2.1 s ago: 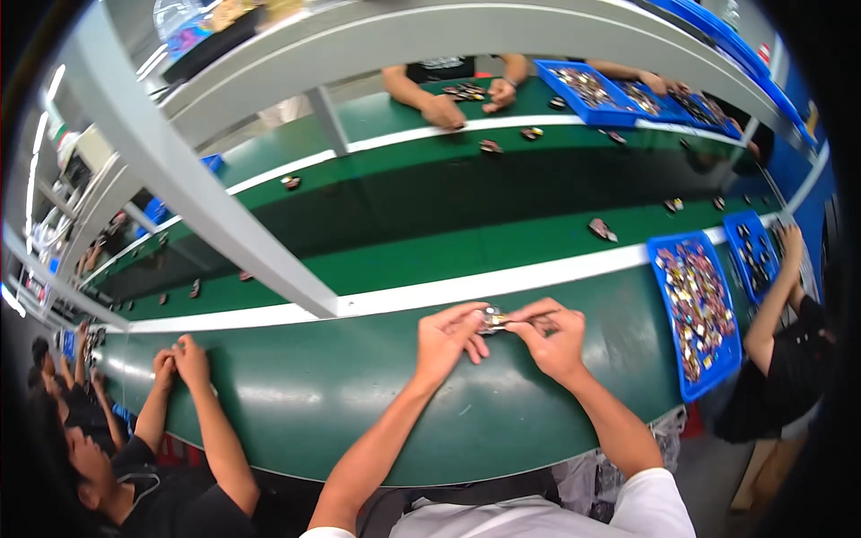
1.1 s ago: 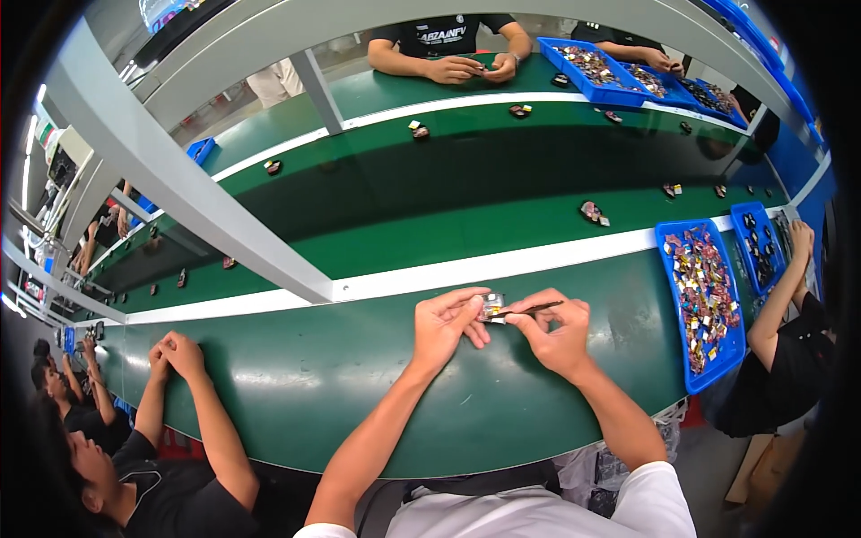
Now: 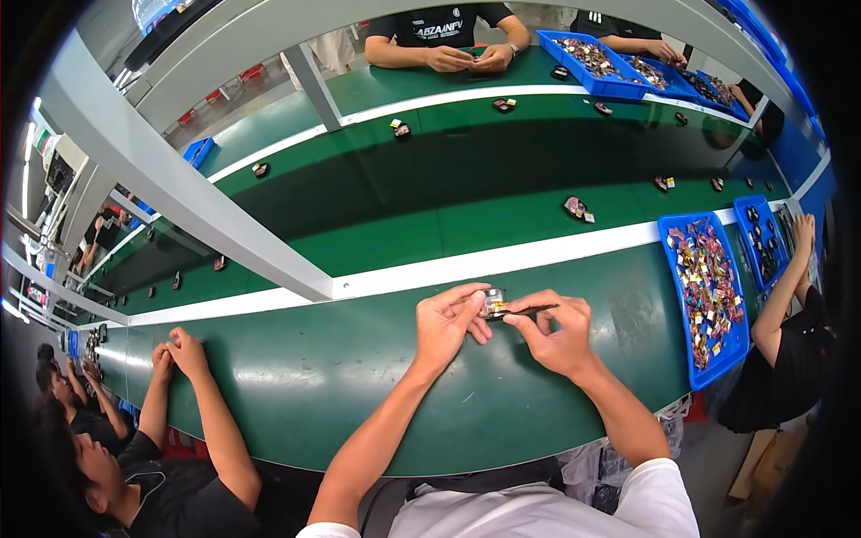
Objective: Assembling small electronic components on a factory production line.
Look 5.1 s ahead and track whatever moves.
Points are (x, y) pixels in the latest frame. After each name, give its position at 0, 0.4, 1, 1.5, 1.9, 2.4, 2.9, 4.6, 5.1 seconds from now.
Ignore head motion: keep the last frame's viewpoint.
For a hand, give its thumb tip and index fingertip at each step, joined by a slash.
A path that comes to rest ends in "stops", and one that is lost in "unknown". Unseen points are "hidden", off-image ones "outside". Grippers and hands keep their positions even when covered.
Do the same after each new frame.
black tweezers: (527, 311) (532, 316) (521, 317) (520, 277) (530, 275) (523, 275) (522, 279) (542, 285) (542, 287)
small black electronic module: (494, 304) (497, 304) (498, 308) (466, 273) (411, 222) (362, 232) (305, 245) stops
small black electronic module: (577, 208) (577, 208) (577, 208) (577, 208) (577, 208) (577, 208) (540, 221) (494, 310) (496, 309)
left hand: (480, 293)/(488, 288) (482, 294)/(491, 289) (487, 299)/(489, 290) (448, 262)/(448, 256) (402, 213)/(399, 210) (424, 203)/(425, 202) (508, 206)/(497, 211) (490, 295)/(488, 288) (485, 291)/(487, 286)
right hand: (512, 315)/(520, 312) (511, 317)/(517, 316) (510, 319)/(511, 322) (519, 283)/(527, 289) (520, 282)/(534, 291) (513, 278)/(522, 271) (511, 286)/(521, 279) (526, 294)/(530, 286) (525, 295)/(531, 285)

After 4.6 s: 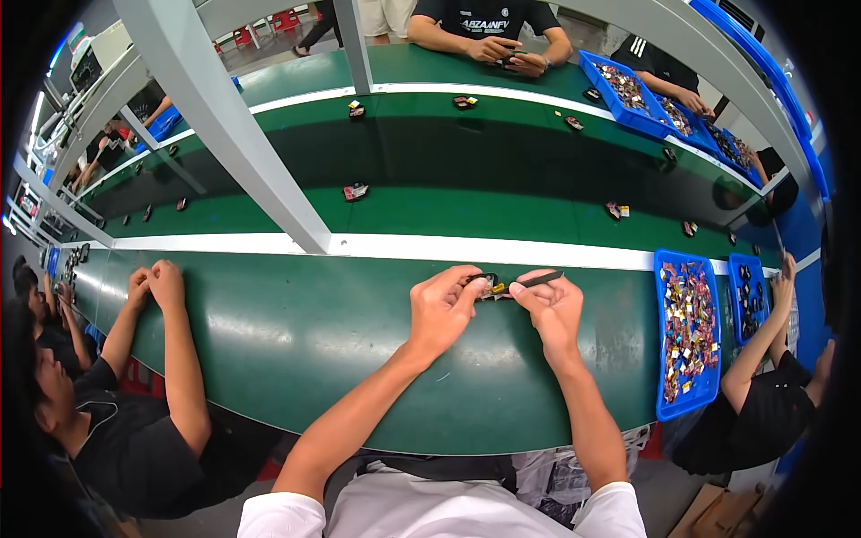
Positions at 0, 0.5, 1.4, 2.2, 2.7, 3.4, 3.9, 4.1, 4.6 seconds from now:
black tweezers: (533, 282) (533, 284) (526, 292) (525, 294) (521, 303) (515, 299) (529, 277) (522, 275) (512, 275)
small black electronic module: (490, 286) (490, 286) (487, 289) (485, 290) (490, 291) (491, 279) (446, 197) (408, 174) (378, 177)
left hand: (481, 281)/(480, 273) (477, 275)/(479, 272) (474, 276)/(481, 276) (472, 275)/(477, 275) (478, 283)/(482, 278) (481, 269)/(479, 264) (432, 188)/(429, 186) (400, 167)/(390, 174) (526, 189)/(517, 190)
right hand: (515, 287)/(521, 281) (514, 288)/(523, 280) (506, 294)/(513, 288) (504, 298)/(513, 290) (504, 300)/(508, 299) (504, 293)/(506, 296) (523, 278)/(531, 274) (510, 273)/(519, 272) (503, 276)/(518, 299)

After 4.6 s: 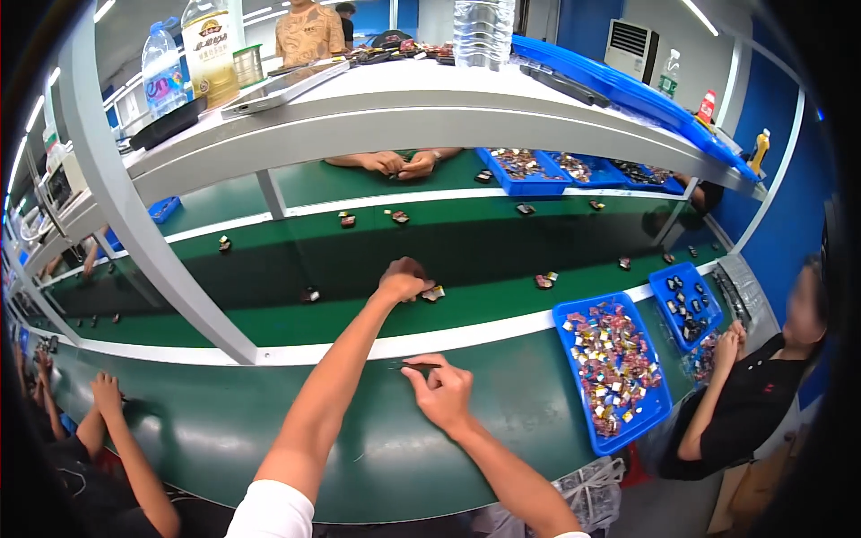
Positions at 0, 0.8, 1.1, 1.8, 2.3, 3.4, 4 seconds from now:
black tweezers: (420, 366) (438, 354) (443, 351) (462, 361) (460, 369) (470, 365) (473, 362)
left hand: (432, 285)/(425, 288) (401, 367)/(401, 356) (419, 369)/(415, 368) (434, 369)/(433, 364) (437, 370)/(436, 363) (441, 374)/(434, 376) (444, 376)/(433, 377)
right hand: (412, 368)/(430, 385) (430, 358)/(436, 355) (436, 359)/(439, 349) (459, 365)/(463, 354) (459, 370)/(463, 364) (462, 369)/(467, 360) (468, 366)/(470, 358)

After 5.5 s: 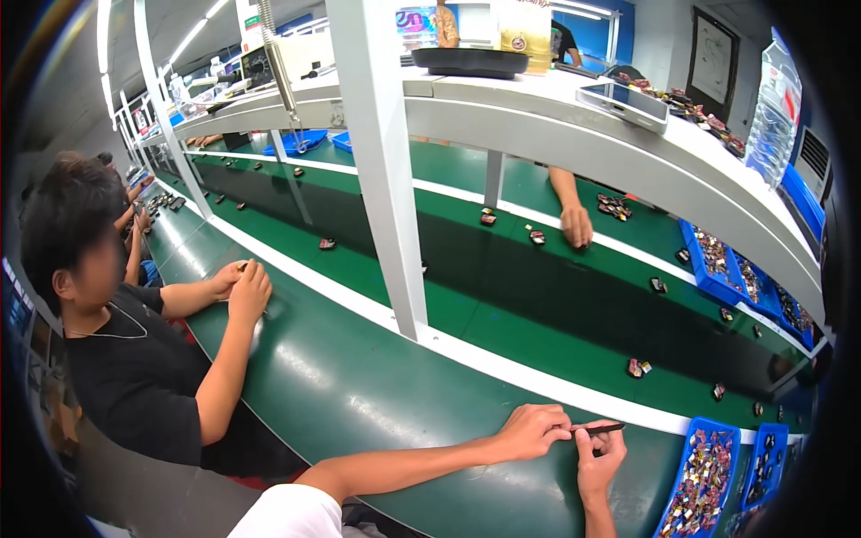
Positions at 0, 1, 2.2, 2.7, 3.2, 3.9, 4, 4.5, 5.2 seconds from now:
black tweezers: (597, 429) (596, 432) (606, 431) (616, 435) (615, 436) (606, 438) (605, 440) (603, 448) (582, 431)
left hand: (566, 433)/(563, 429) (573, 438)/(570, 432) (580, 431)/(580, 430) (587, 437)/(582, 435) (586, 441)/(583, 438) (577, 437)/(583, 429) (577, 437)/(584, 430) (578, 438)/(588, 429) (566, 425)/(573, 414)
right hand: (580, 429)/(591, 425) (587, 436)/(598, 429) (589, 437)/(599, 431) (605, 436)/(614, 431) (604, 438)/(613, 433) (598, 436)/(603, 433) (596, 439)/(601, 436) (593, 444)/(604, 438) (588, 435)/(598, 430)

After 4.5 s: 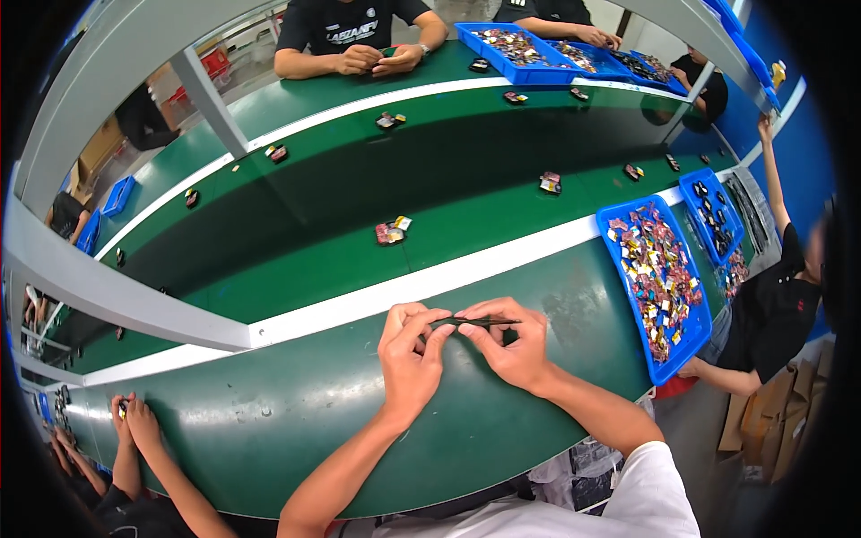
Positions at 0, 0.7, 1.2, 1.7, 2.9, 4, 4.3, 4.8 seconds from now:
black tweezers: (482, 321) (441, 321) (441, 317) (444, 321) (485, 302) (500, 292) (491, 294) (490, 296)
left hand: (446, 327)/(448, 314) (422, 323)/(420, 308) (423, 321)/(419, 309) (427, 325)/(425, 312) (442, 319)/(441, 316) outside unknown
right hand: (465, 326)/(471, 313) (446, 325)/(454, 313) (446, 322)/(454, 312) (448, 327)/(455, 318) (470, 311)/(478, 301) (487, 300)/(495, 288) (477, 301)/(485, 289) (477, 304)/(484, 293)

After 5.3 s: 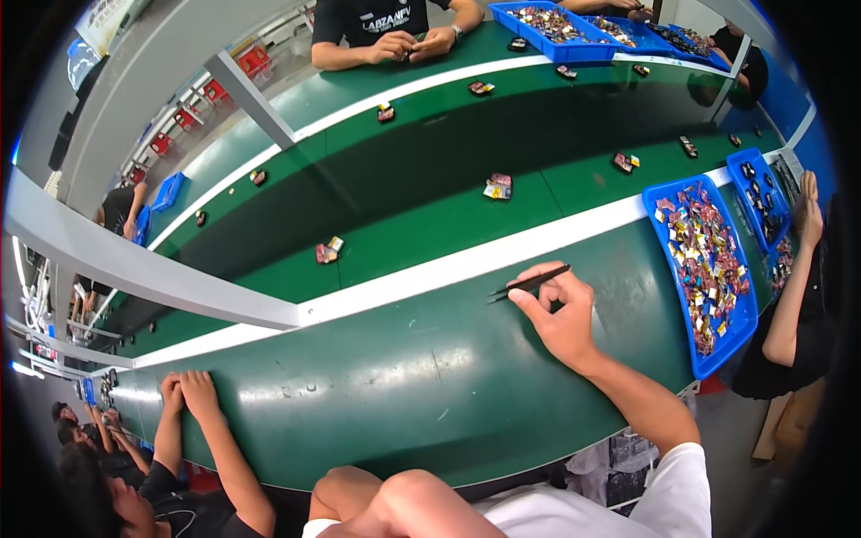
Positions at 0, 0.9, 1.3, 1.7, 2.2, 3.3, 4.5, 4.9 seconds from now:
small black module with red circuit board: (498, 187) (498, 187) (498, 187) (498, 187) (498, 187) (436, 207) (406, 226) (394, 244)
left hand: outside (484, 342)/(444, 262) (502, 332)/(453, 255) (519, 421)/(543, 410) outside (425, 195)/(421, 198) (410, 221)/(415, 210) (399, 231)/(394, 229)

